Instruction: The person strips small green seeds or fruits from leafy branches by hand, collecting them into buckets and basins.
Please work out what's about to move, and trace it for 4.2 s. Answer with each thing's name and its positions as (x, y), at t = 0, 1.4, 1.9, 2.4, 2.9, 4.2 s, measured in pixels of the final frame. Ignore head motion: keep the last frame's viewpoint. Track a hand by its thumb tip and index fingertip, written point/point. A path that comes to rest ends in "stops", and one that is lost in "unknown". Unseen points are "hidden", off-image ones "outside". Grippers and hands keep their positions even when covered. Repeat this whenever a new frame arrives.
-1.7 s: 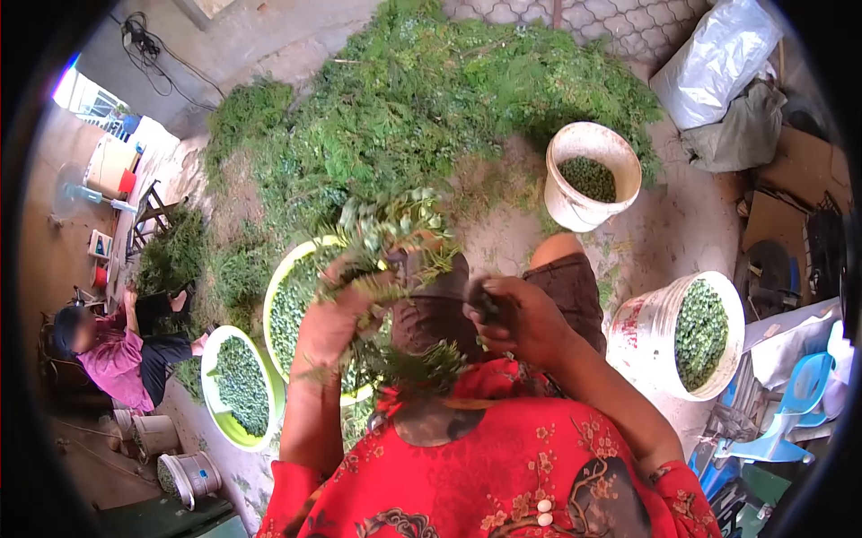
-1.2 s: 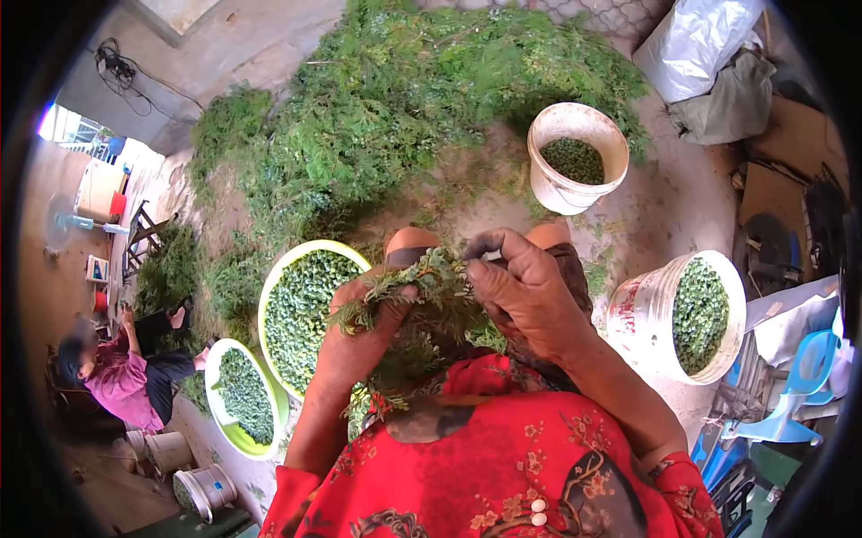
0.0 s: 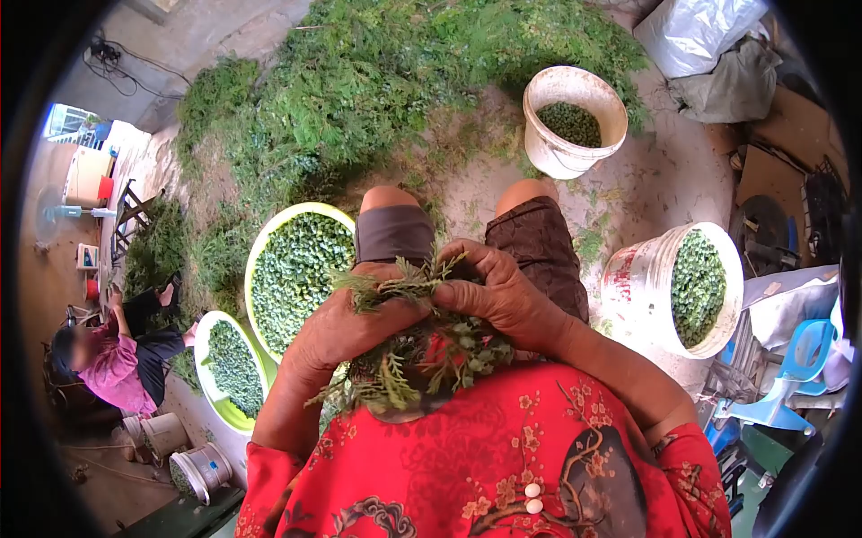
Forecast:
leafy cypress branch: (411, 316) (439, 318) (435, 319) (429, 335) (415, 334) (422, 305)
left hand: (419, 306)/(422, 293) (437, 301)/(438, 300) (438, 303)/(438, 306) (432, 329)/(433, 333) (423, 324)/(424, 327) (440, 304)/(441, 295)
right hand: (440, 291)/(430, 271) (461, 283)/(441, 273) (463, 280)/(452, 274) (463, 306)/(456, 300) (492, 289)/(492, 285) (473, 283)/(462, 277)

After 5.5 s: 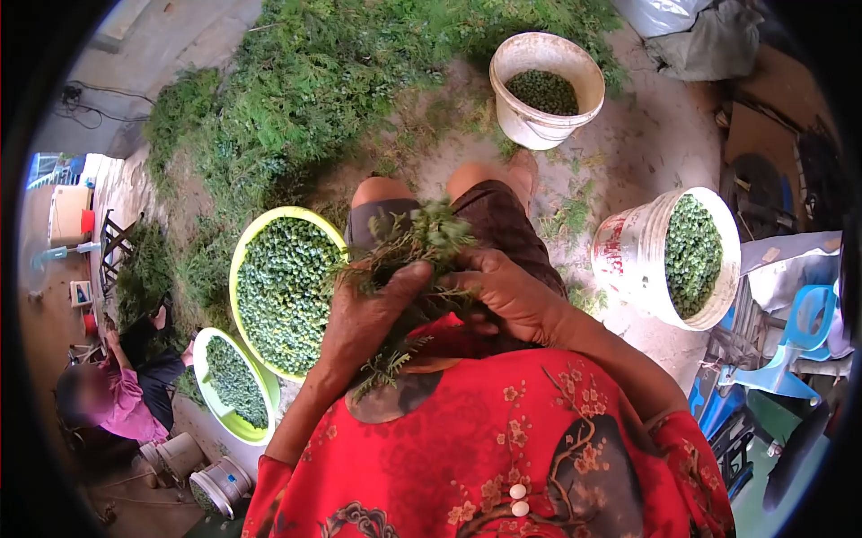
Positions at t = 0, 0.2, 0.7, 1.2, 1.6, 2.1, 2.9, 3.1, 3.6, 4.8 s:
leafy cypress branch: (411, 256) (417, 254) (413, 254) (414, 251) (427, 249) (387, 233) (365, 209) (372, 210) (379, 287) (393, 333)
left hand: (419, 267)/(423, 261) (430, 264)/(432, 258) (415, 249)/(417, 252) (412, 252)/(413, 247) (438, 265)/(439, 255) (386, 236)/(382, 233) (356, 207)/(359, 218) (360, 213)/(361, 229) (363, 294)/(367, 285) (390, 347)/(385, 340)
right hand: (445, 282)/(430, 275) (436, 281)/(418, 267) (446, 280)/(438, 278) (454, 274)/(444, 268) (440, 277)/(431, 263) (466, 254)/(455, 259) (541, 69)/(543, 75) (442, 204)/(427, 183) (441, 209)/(397, 217) (432, 351)/(417, 352)

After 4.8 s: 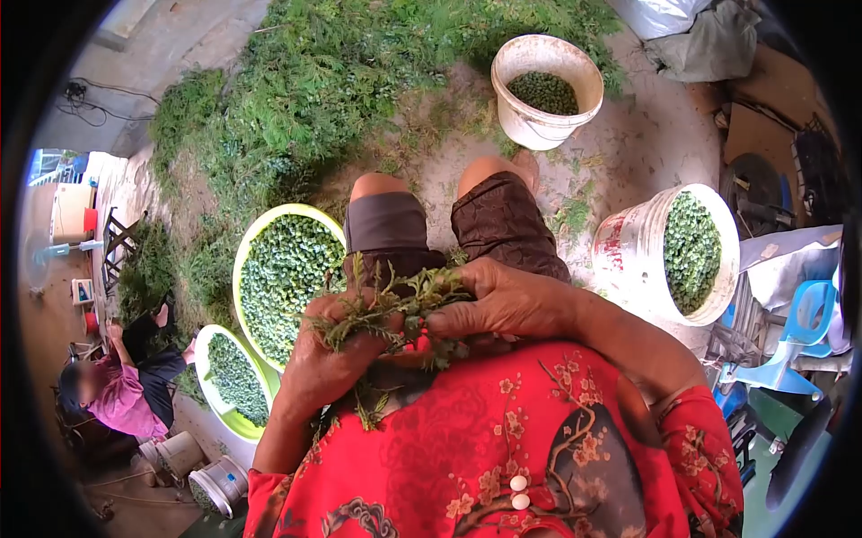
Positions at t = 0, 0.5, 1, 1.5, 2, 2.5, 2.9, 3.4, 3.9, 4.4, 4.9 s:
leafy cypress branch: (397, 312) (406, 332) (399, 325) (387, 255) (392, 258) (377, 254) (394, 249) (385, 239) (366, 229) (374, 217) (385, 206)
left hand: (393, 327)/(389, 321) (407, 348)/(404, 344) (399, 336)/(400, 333) (390, 261)/(396, 274) (392, 275)/(394, 267) (382, 250)/(392, 265) (419, 265)/(421, 256) (392, 240)/(398, 227) (363, 219)/(371, 227) (369, 212)/(376, 211) (370, 195)/(377, 196)
right hand: (435, 326)/(420, 332) (487, 278)/(482, 285) (490, 265)/(490, 272) (444, 254)/(441, 274) (422, 256)/(399, 265) (428, 254)/(412, 260) (412, 287)/(397, 284) (446, 249)/(430, 255) (472, 209)/(440, 233) (471, 199)/(457, 215) (597, 69)/(587, 77)

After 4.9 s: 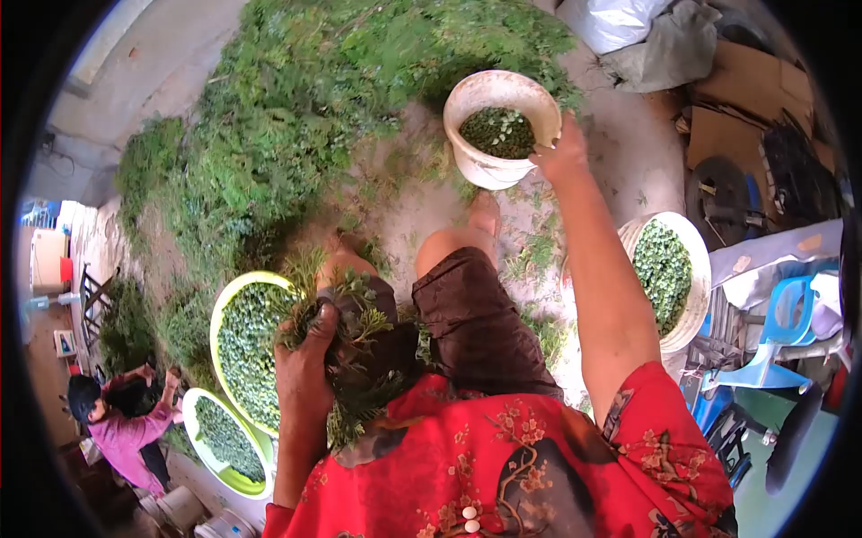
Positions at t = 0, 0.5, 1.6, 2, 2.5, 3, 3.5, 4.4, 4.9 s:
leafy cypress branch: (343, 316) (327, 352) (311, 365) (241, 394) (247, 425) (337, 368) (379, 345) (364, 372) (363, 373)
left hand: (327, 308)/(334, 305) (329, 354)/(338, 338) (304, 344)/(307, 334) (159, 312)/(163, 305) (135, 333)/(147, 318) (272, 300)/(227, 268) (384, 368)/(379, 362) (359, 403)/(365, 396) (346, 412)/(349, 405)
right hand: (554, 113)/(543, 121) (347, 370)/(327, 335) (335, 366)/(327, 365) (381, 308)/(387, 326) (338, 332)/(328, 350) (370, 337)/(376, 350) (387, 333)/(387, 332) (371, 338)/(363, 352) (410, 310)/(407, 318)

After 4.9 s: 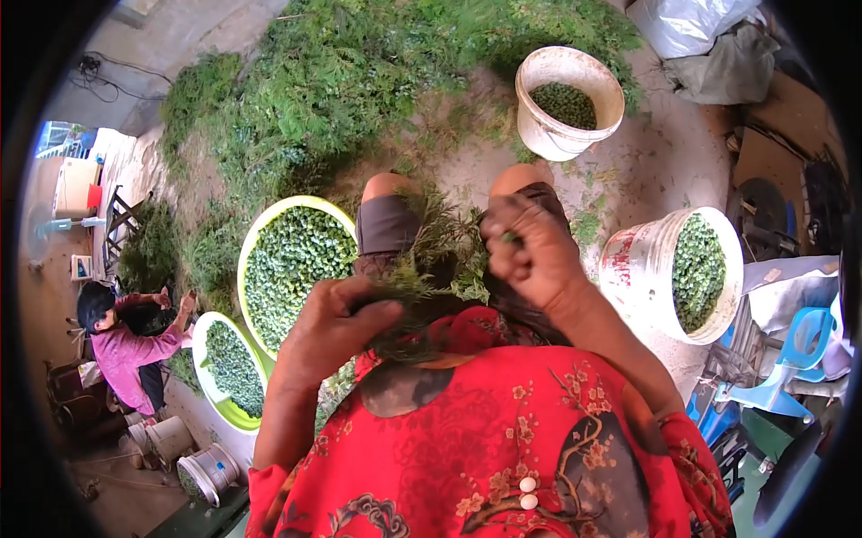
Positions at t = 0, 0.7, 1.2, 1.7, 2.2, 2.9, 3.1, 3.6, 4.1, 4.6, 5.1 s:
leafy cypress branch: (428, 269) (402, 267) (406, 258) (413, 250) (412, 247) (356, 259) (350, 251) (356, 237) (349, 222) (352, 196) (360, 115)
left hand: (402, 308)/(403, 305) (391, 286)/(402, 284) (393, 281)/(401, 272) (394, 278)/(409, 272) (395, 280)/(400, 282) (294, 242)/(312, 232) (287, 243)/(302, 230) (302, 280)/(317, 253) (353, 263)/(358, 252) (324, 246)/(332, 249) (310, 201)/(317, 202)
right hand: (489, 213)/(483, 222) (421, 265)/(416, 257) (462, 241)/(455, 240) (426, 250)/(424, 238) (413, 276)/(412, 259) (440, 240)/(439, 260) (415, 242)/(415, 258) (395, 237)/(392, 241) (379, 249)/(379, 222) (442, 167)/(435, 179) (672, 58)/(658, 61)

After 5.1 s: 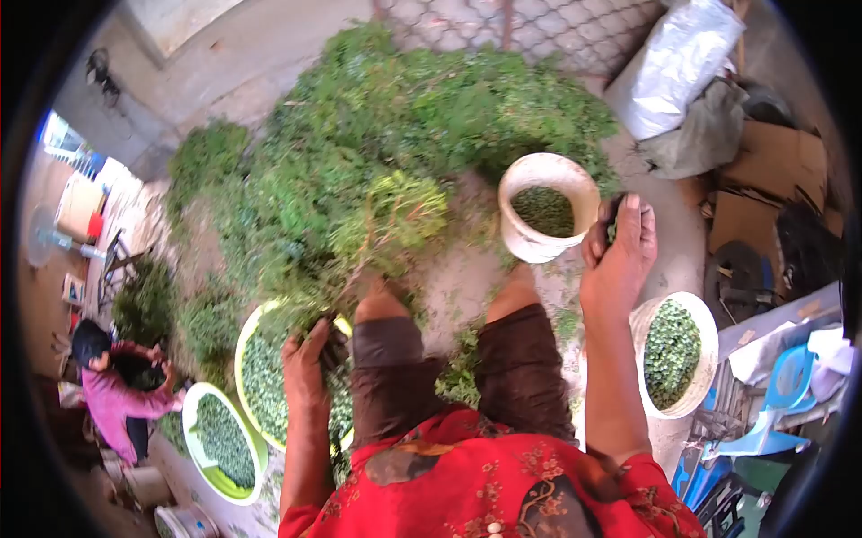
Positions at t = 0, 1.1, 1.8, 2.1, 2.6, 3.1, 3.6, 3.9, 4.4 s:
leafy cypress branch: (364, 249) (302, 256) (227, 250) (256, 236) (227, 377) outside hidden hidden hidden
leafy cypress sprig: hidden hidden hidden hidden hidden hidden hidden (314, 233) (353, 210)
left hand: (322, 323)/(327, 323) (319, 284)/(332, 265) (269, 294)/(275, 283) (271, 320)/(263, 314) (228, 422)/(213, 403) outside (240, 377)/(241, 377) (313, 260)/(316, 257) (348, 218)/(347, 214)
right hand: (629, 197)/(616, 203) (445, 358)/(436, 349) (392, 405)/(387, 397) (415, 380)/(409, 357) (426, 366)/(421, 350) (424, 374)/(420, 361) (453, 301)/(452, 289) (459, 270)/(460, 262) (456, 254)/(453, 239)

